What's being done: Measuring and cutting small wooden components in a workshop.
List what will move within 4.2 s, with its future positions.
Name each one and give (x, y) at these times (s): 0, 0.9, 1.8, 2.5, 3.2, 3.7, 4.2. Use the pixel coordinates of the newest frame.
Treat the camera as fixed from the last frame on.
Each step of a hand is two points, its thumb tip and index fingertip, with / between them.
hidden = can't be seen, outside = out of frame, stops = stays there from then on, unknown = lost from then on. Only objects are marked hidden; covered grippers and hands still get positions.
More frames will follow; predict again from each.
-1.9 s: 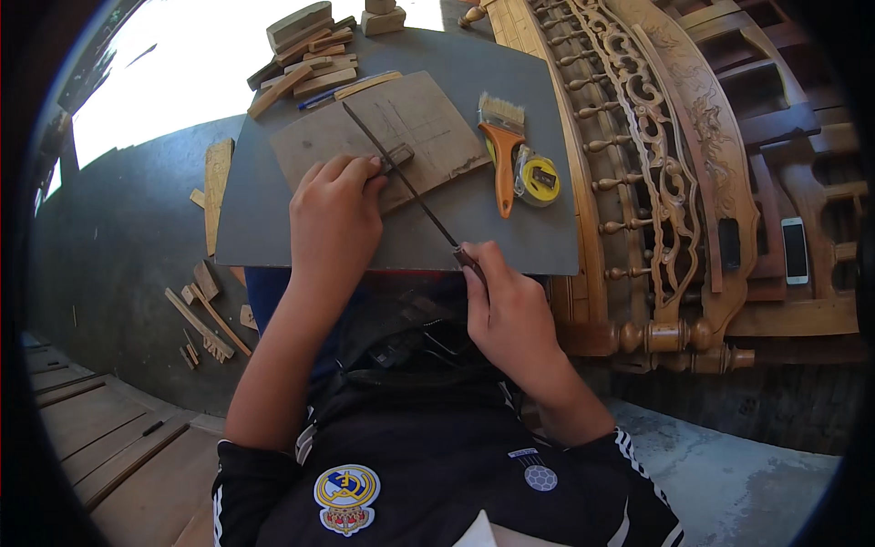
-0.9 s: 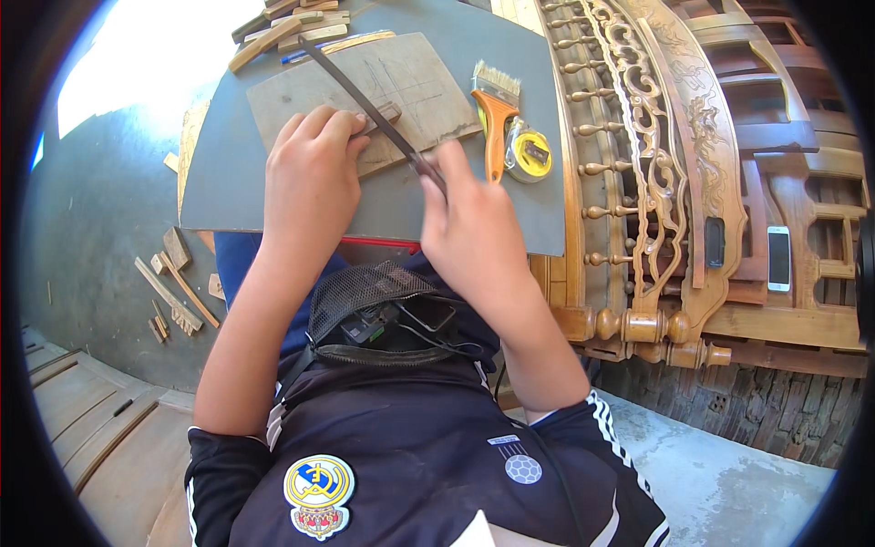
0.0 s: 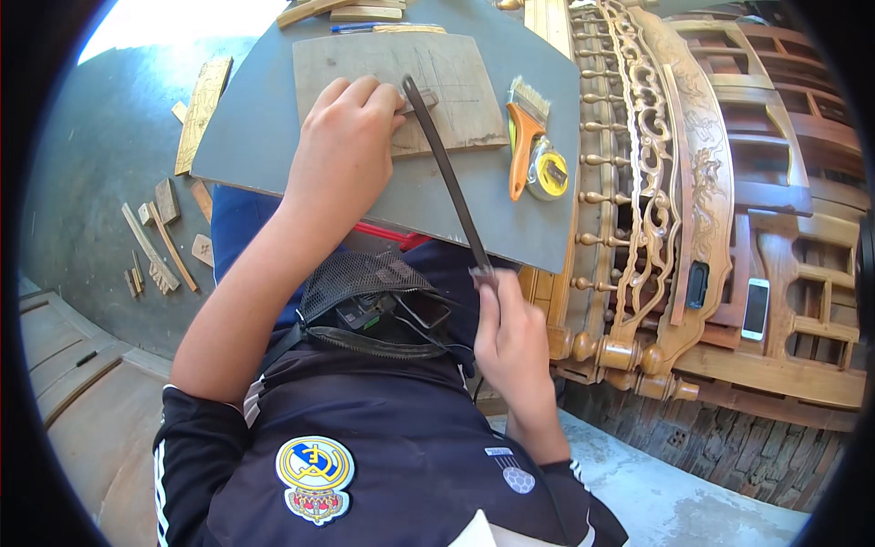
hand saw with brown handle: (461, 205) (451, 173) (439, 183) (432, 171) (395, 105) (401, 111) (412, 131)
small dark wooden block: (416, 104) (393, 79) (394, 84) (400, 87) (391, 103) stops
left hand: (390, 115)/(390, 103) (374, 99)/(378, 87) (373, 96)/(371, 85) (380, 97)/(379, 83) (372, 117)/(372, 100) (376, 114)/(375, 97) (380, 113)/(381, 97)
right hand: (479, 285)/(481, 268) (477, 268)/(489, 269) (457, 268)/(465, 264) (458, 266)/(467, 264) (414, 167)/(421, 169) (432, 185)/(441, 188) (442, 214)/(449, 213)

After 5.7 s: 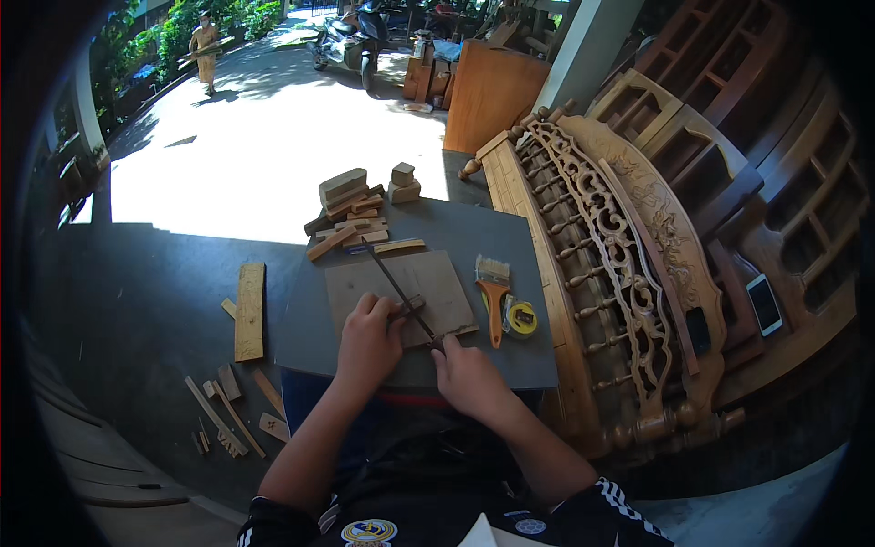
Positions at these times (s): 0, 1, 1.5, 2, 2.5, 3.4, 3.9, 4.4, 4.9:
hand saw with brown handle: (409, 304) (435, 316) (455, 356) (531, 258) (580, 277) (534, 296) (523, 285) (572, 240) (560, 231)
small dark wooden block: (406, 308) (434, 328) (426, 314) (425, 318) (429, 318) (429, 318) (429, 318) (426, 317) (415, 324)
yellow tape measure: (521, 319) (521, 319) (521, 319) (521, 318) (527, 347) (484, 385) (493, 381) (514, 301) (509, 297)
left hand: (397, 323)/(396, 312) (421, 341)/(421, 330) (413, 331)/(411, 320) (403, 333)/(414, 307) (413, 339)/(424, 318) (445, 379)/(452, 369) (409, 324)/(414, 316) (423, 319)/(430, 306) (423, 325)/(431, 314)
right hand: (436, 355)/(447, 356) (457, 373)/(468, 374) (484, 413)/(493, 416) (510, 325)/(535, 311) (513, 373)/(543, 349) (486, 415)/(511, 379) (487, 400)/(515, 368) (507, 321)/(539, 307) (505, 314)/(533, 298)

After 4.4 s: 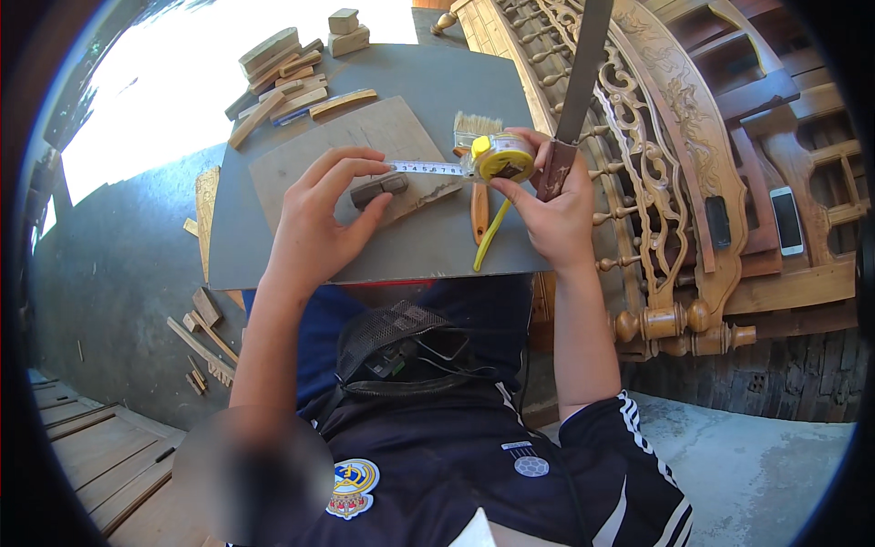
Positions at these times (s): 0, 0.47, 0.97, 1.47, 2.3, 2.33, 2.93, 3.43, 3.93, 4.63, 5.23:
hand saw with brown handle: (581, 82) (563, 71) (556, 63) (510, 70) (508, 61) (512, 61) (581, 88) (629, 112) (589, 105) (588, 103) (565, 107)
small dark wooden block: (379, 189) (369, 198) (367, 203) (400, 190) (395, 199) (395, 197) (403, 198) stops
yellow tape measure: (502, 157) (496, 152) (497, 142) (470, 161) (443, 173) (445, 176) (484, 193) (529, 178) (517, 160) (512, 171) (498, 187)
left hand: (377, 191)/(383, 173) (381, 199)/(388, 183) (379, 200)/(392, 183) (387, 207)/(389, 184) (407, 206)/(402, 186) (407, 206)/(402, 185) (378, 199)/(375, 220) (387, 184)/(383, 199) (403, 181)/(395, 185) (398, 188)/(391, 189) (401, 187)/(404, 182)
right hand: (494, 184)/(537, 167) (491, 175)/(528, 155) (497, 168)/(514, 122) (473, 187)/(492, 140) (453, 204)/(492, 179) (454, 207)/(493, 182) (481, 219)/(527, 195) (527, 203)/(572, 184) (515, 184)/(545, 168) (506, 199)/(547, 191) (496, 204)/(519, 167)

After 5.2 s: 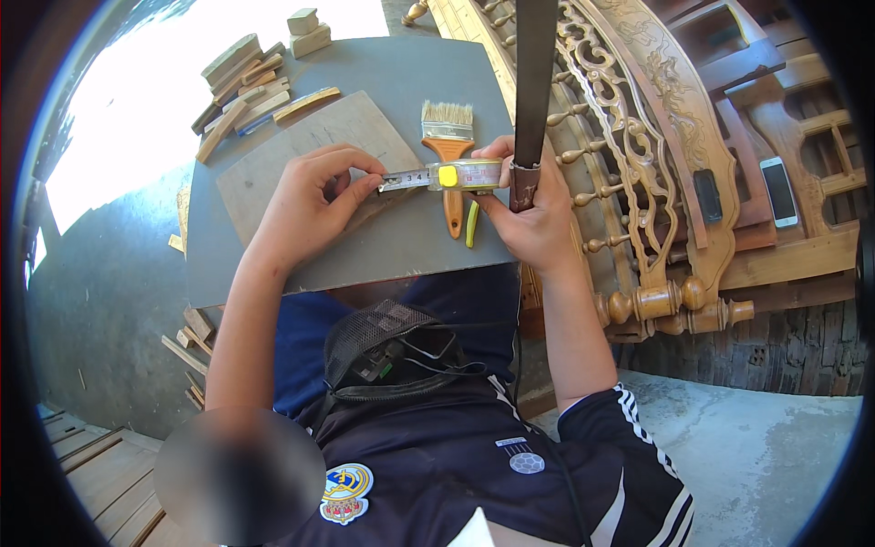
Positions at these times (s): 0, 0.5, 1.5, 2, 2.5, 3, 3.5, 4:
hand saw with brown handle: (533, 85) (509, 72) (589, 61) (430, 93) (381, 160) outside outside (307, 22)
small dark wooden block: (367, 197) (367, 197) (367, 197) (249, 152) (254, 164) (242, 162) (238, 164) (205, 171)
yellow tape measure: (468, 175) (445, 165) (487, 173) (473, 183) (474, 175) (476, 167) stops
paintbrush with orange handle: (447, 150) (447, 150) (447, 150) (447, 150) (440, 149) (381, 80) (333, 160) (262, 155)
left hand: (369, 184)/(372, 179) (343, 184)/(343, 179) (368, 200)/(365, 171) (248, 175)/(241, 163) (250, 175)/(243, 163) (242, 172)/(234, 166) (238, 173)/(232, 166) (203, 187)/(203, 182)
right hand: (469, 193)/(489, 152) (448, 190)/(468, 138) (488, 196)/(521, 165) (485, 207)/(476, 168) (467, 191)/(456, 184) (402, 67)/(429, 38) (377, 133)/(395, 76) (271, 129)/(299, 98)

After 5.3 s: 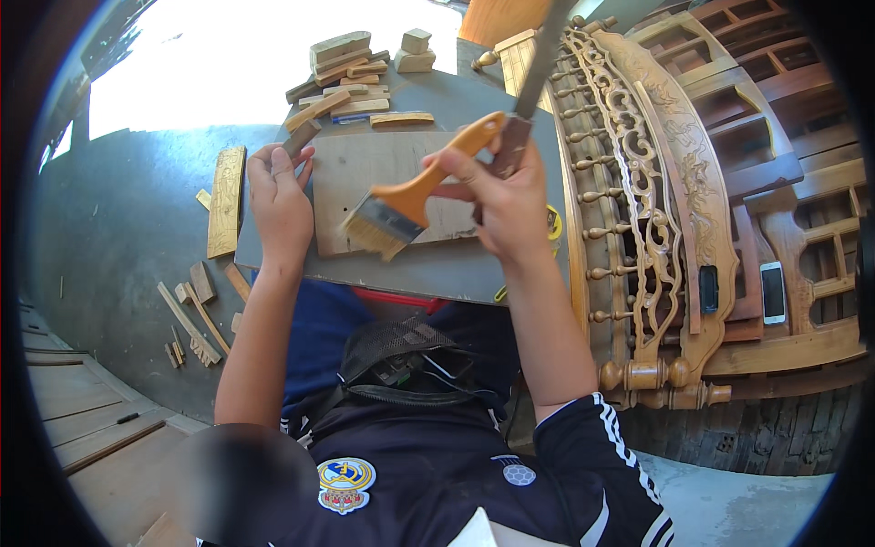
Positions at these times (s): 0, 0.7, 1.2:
hand saw with brown handle: (536, 75) (658, 139) (605, 111)
paintbrush with orange handle: (413, 196) (520, 190) (490, 253)
right hand: (452, 149)/(477, 131) (542, 164)/(568, 162) (530, 203)/(548, 192)

